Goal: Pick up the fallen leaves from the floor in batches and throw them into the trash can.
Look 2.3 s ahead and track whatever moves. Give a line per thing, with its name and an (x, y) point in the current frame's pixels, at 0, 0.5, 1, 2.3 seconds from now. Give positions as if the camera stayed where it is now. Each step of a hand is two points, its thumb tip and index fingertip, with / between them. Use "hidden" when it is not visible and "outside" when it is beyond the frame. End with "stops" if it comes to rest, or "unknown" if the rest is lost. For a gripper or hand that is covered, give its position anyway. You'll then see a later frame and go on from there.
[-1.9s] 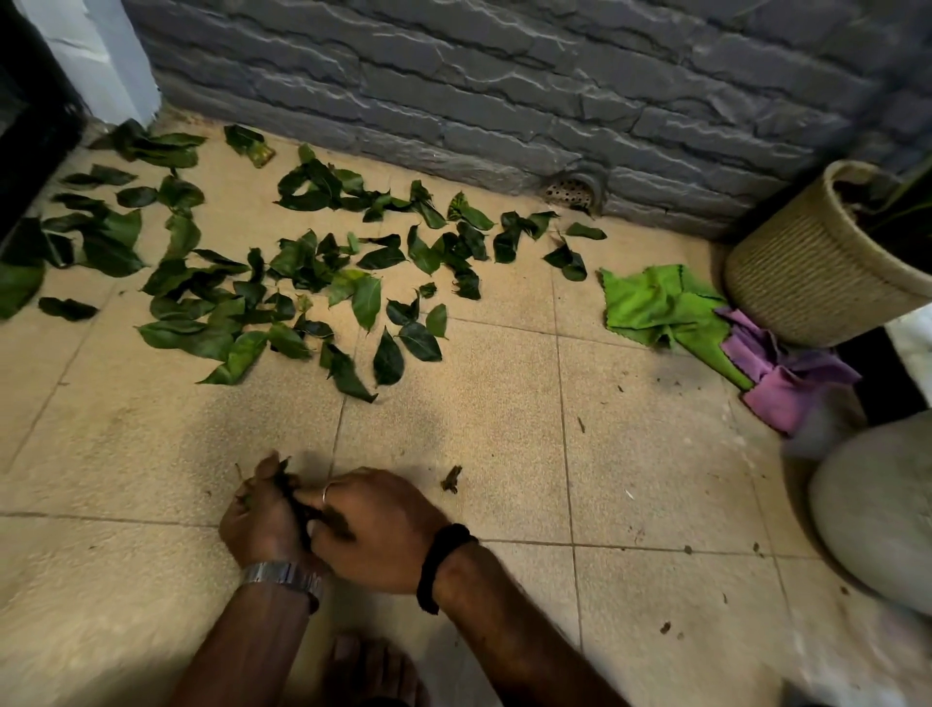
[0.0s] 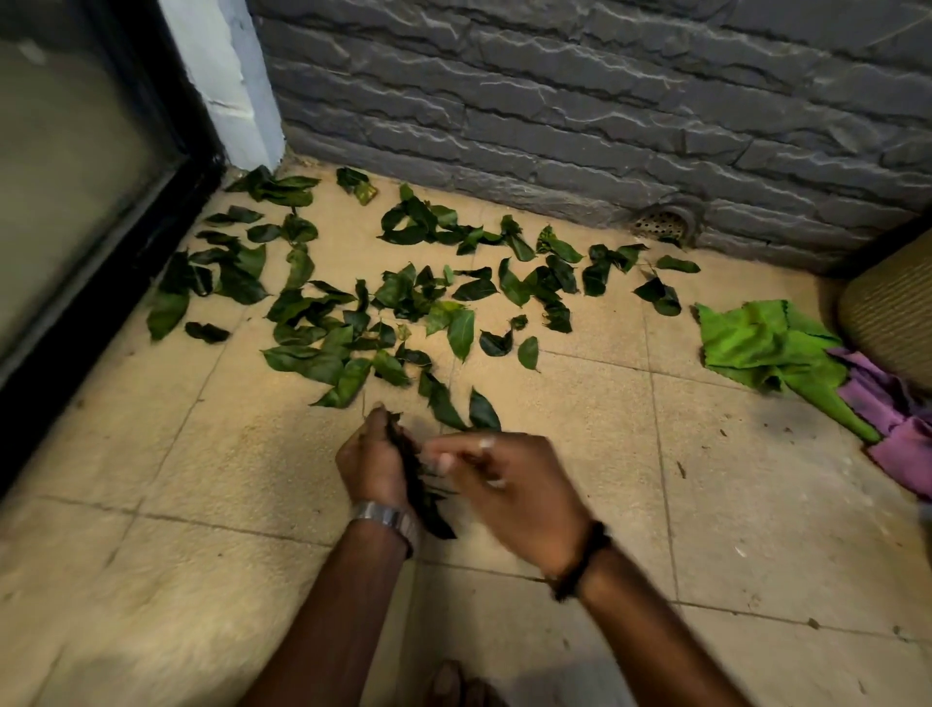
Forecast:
bunch of green leaves: (415, 478) (414, 473) (373, 490) (302, 518)
dark green pointed leaf: (484, 411) (484, 411) (462, 420) (475, 417)
left hand: (375, 403)/(400, 424) (378, 400)/(389, 419) (335, 420)/(346, 438) (250, 448)/(267, 458)

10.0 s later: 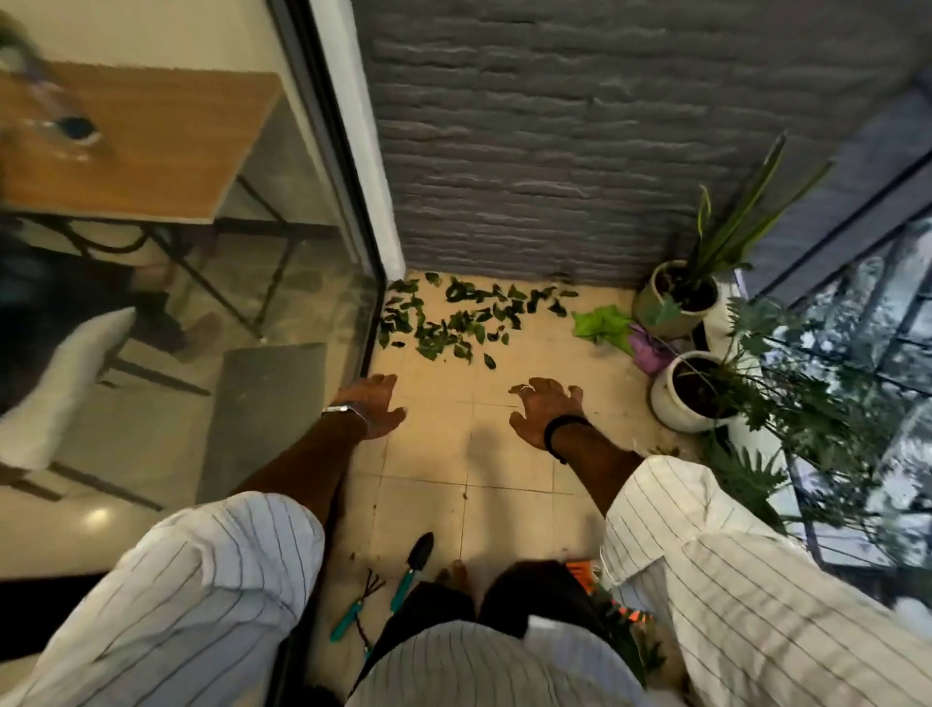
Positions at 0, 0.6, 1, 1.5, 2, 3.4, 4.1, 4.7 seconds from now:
left hand: (407, 407)/(392, 374) (447, 334)/(442, 322) (464, 341)/(453, 321) (463, 351)/(452, 330) (469, 377)/(457, 356) (452, 352)/(457, 351) (428, 362)/(437, 361) (426, 370)/(433, 371)
right hand: (513, 415)/(520, 391) (511, 333)/(516, 329) (522, 347)/(526, 337) (513, 358)/(512, 344) (511, 392)/(507, 388) (494, 370)/(490, 366) (453, 358)/(446, 356) (457, 358)/(453, 355)

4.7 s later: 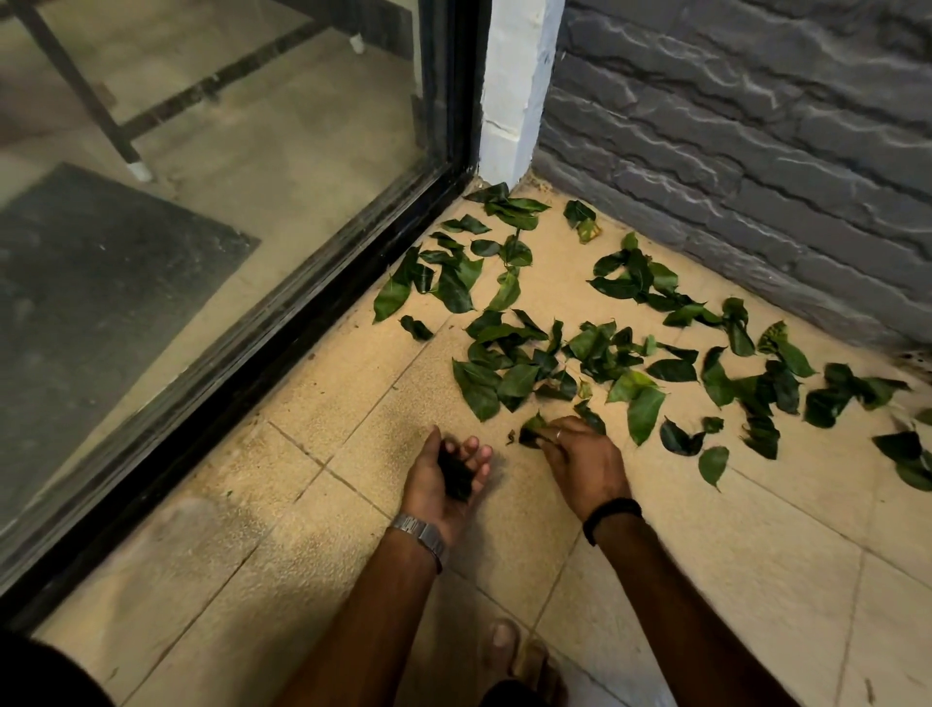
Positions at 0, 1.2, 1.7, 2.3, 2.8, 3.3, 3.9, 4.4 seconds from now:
bunch of green leaves: (456, 472) (419, 471) (406, 458) (384, 458) (428, 455) (365, 425) (352, 412) (340, 422)
left hand: (441, 429)/(457, 448) (389, 427)/(407, 444) (377, 423)/(398, 438) (358, 417)/(374, 432) (412, 403)/(436, 416) (334, 381)/(346, 393) (335, 372)/(350, 385) (312, 377)/(320, 394)
right hand: (546, 438)/(540, 423) (483, 418)/(465, 394) (472, 405)/(466, 385) (498, 427)/(485, 402) (466, 427)/(453, 417) (419, 338)/(404, 316) (352, 417)/(333, 407) (391, 326)/(379, 310)

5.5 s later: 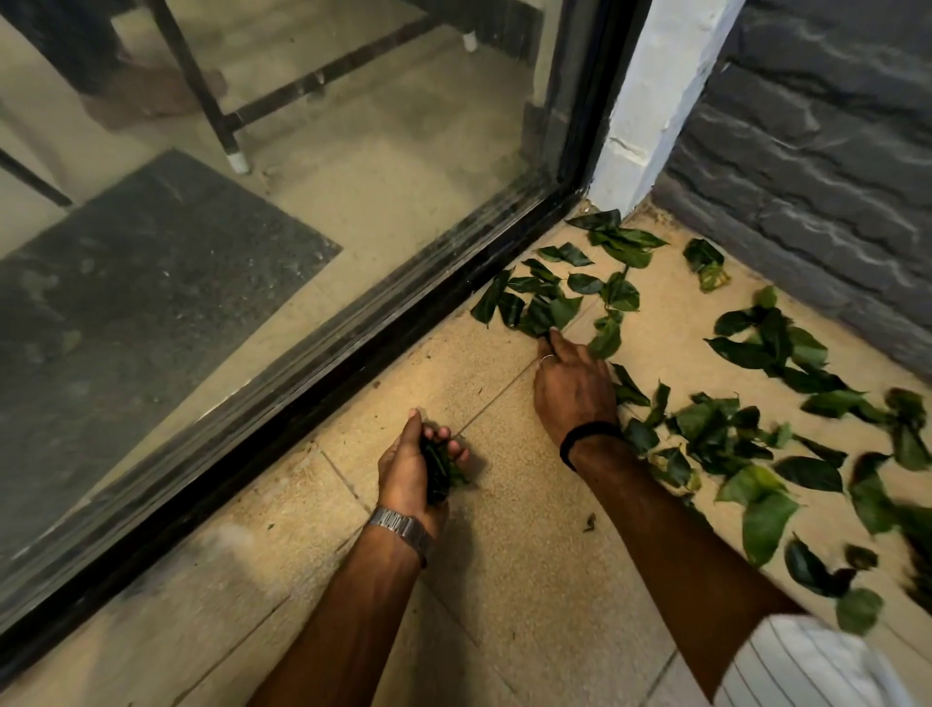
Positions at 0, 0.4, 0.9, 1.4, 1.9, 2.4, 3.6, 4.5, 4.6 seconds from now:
bunch of green leaves: (440, 466) (475, 475) (519, 491) (555, 519) (563, 535) (608, 590) (637, 592) (668, 650) (669, 644)
left hand: (424, 409)/(433, 432) (465, 419)/(480, 441) (508, 430)/(516, 469) (549, 439)/(561, 478) (552, 458)/(562, 495) (611, 508)/(617, 547) (647, 516)/(653, 550) (680, 537)/(679, 582) (684, 546)/(682, 588)
right hand: (547, 370)/(549, 335) (571, 425)/(569, 389) (589, 543)/(565, 507) (682, 493)/(665, 466) (602, 591)/(572, 547) (720, 620)/(709, 599) (696, 602)/(690, 574) (817, 613)/(803, 585) (792, 626)/(786, 599)

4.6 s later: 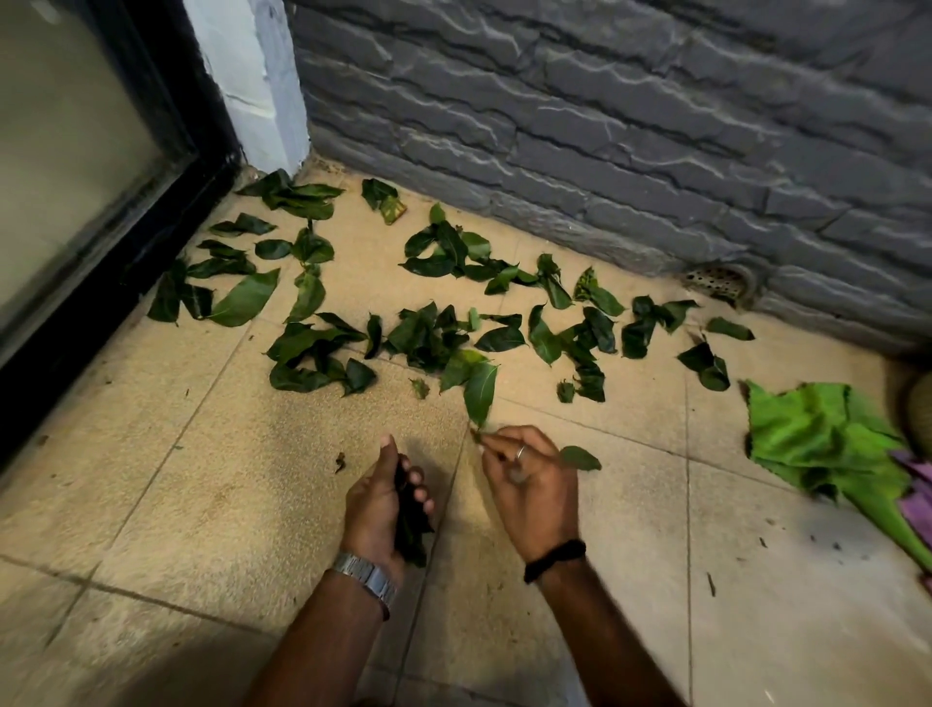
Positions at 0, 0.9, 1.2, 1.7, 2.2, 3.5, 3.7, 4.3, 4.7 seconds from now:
bunch of green leaves: (411, 518) (393, 526) (401, 514) (249, 506) (210, 536) (251, 528) (275, 518) (291, 493) (323, 522)
green oval leaf: (580, 458) (578, 459) (447, 471) hidden hidden hidden hidden hidden hidden
left hand: (401, 435)/(409, 468) (385, 448)/(385, 475) (397, 447)/(412, 467) (197, 444)/(236, 472) (167, 468)/(195, 489) (210, 462)/(243, 478) (235, 446)/(267, 472) (264, 447)/(310, 462) (287, 459)/(310, 481)
right hand: (494, 452)/(481, 434) (575, 487)/(563, 455) (463, 475)/(450, 459) (318, 415)/(296, 400) (304, 404)/(305, 398) (307, 411)/(288, 393) (331, 373)/(299, 348) (314, 479)/(293, 462) (334, 463)/(299, 413)

